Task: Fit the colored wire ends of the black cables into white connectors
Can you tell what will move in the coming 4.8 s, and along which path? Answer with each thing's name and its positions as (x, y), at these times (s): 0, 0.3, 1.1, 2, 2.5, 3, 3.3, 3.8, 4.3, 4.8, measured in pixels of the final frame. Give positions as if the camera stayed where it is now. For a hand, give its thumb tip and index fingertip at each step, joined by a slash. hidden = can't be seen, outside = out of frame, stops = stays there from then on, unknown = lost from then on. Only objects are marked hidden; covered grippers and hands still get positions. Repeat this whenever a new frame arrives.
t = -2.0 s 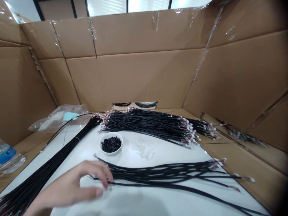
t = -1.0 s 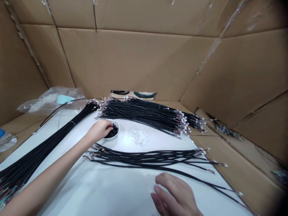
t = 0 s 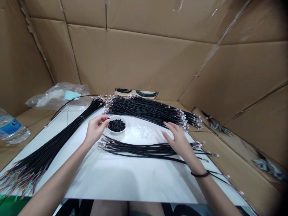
black cable with colored wire ends: hidden hidden (162, 141) (191, 127) (158, 124) (165, 127) (168, 128) (161, 130) (158, 131) (157, 131)
small black tube sleeve: (109, 119) (110, 119) (116, 131) (122, 143) (121, 142) (125, 145) (139, 147) (137, 148) stops
left hand: (110, 119)/(109, 120) (111, 120)/(110, 120) (115, 133)/(116, 132) (120, 144)/(123, 143) (120, 143)/(122, 143) (126, 145)/(126, 146) (139, 147)/(139, 148) (135, 149)/(137, 148) stops
right hand: (163, 132)/(161, 123) (111, 155)/(110, 145) (128, 142)/(122, 140) (158, 142)/(151, 133) (137, 138)/(137, 142) (151, 138)/(147, 143) (151, 140)/(149, 146) (144, 144)/(142, 148) (142, 146)/(139, 148) (141, 147)/(138, 146)

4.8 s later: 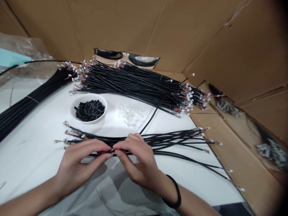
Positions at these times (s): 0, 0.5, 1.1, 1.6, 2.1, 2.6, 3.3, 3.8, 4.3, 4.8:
right hand: (118, 149)/(112, 150) (116, 150)/(113, 155) (117, 150)/(115, 157) (117, 152)/(116, 158) (117, 154)/(115, 160) (122, 154)/(113, 155) (121, 154)/(109, 148) (115, 158)/(109, 151) (114, 151)/(113, 151) (117, 150)/(114, 150)

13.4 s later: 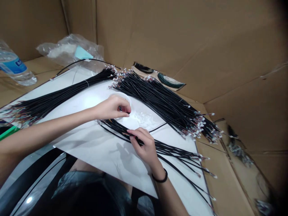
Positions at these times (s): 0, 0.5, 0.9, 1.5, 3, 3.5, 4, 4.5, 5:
black cable with colored wire ends: (156, 129) (163, 127) (162, 126) (161, 126) (162, 130) stops
small black tube sleeve: (129, 113) (129, 123) (126, 127) (126, 128) (126, 129) (126, 132) stops
left hand: (129, 115)/(128, 115) (129, 126)/(129, 123) (126, 129)/(126, 127) (127, 131)/(128, 128) (126, 131)/(127, 129) (126, 135)/(127, 131) stops
right hand: (132, 135)/(126, 132) (136, 129)/(130, 127) (135, 130)/(132, 126) (134, 131)/(131, 127) (134, 131)/(131, 130) (133, 132)/(131, 131) (132, 133)/(130, 131) stops

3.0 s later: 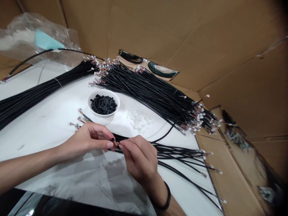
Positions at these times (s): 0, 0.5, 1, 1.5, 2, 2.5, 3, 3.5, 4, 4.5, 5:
right hand: (124, 145)/(120, 144) (123, 145)/(119, 145) (122, 146)/(117, 146) (122, 146)/(116, 147) (122, 147)/(117, 148) (121, 146)/(117, 149) (121, 147)/(117, 148) (124, 149)/(117, 142) (126, 143)/(127, 145) (122, 143)/(121, 148) (121, 145)/(118, 147)

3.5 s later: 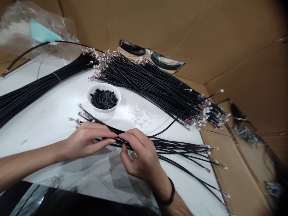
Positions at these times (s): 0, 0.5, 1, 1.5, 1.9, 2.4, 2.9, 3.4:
left hand: (115, 140)/(118, 137) (114, 139)/(117, 137) (115, 139)/(118, 139) (117, 142)/(120, 140) (114, 137)/(122, 132) (116, 138)/(119, 138) (116, 139)/(119, 138) (118, 141)/(119, 136)
right hand: (125, 144)/(117, 137) (127, 138)/(128, 140) (123, 138)/(122, 143) (122, 140)/(119, 142) (122, 138)/(119, 140) (123, 138)/(119, 139) (123, 138)/(120, 140) (123, 138)/(118, 139)

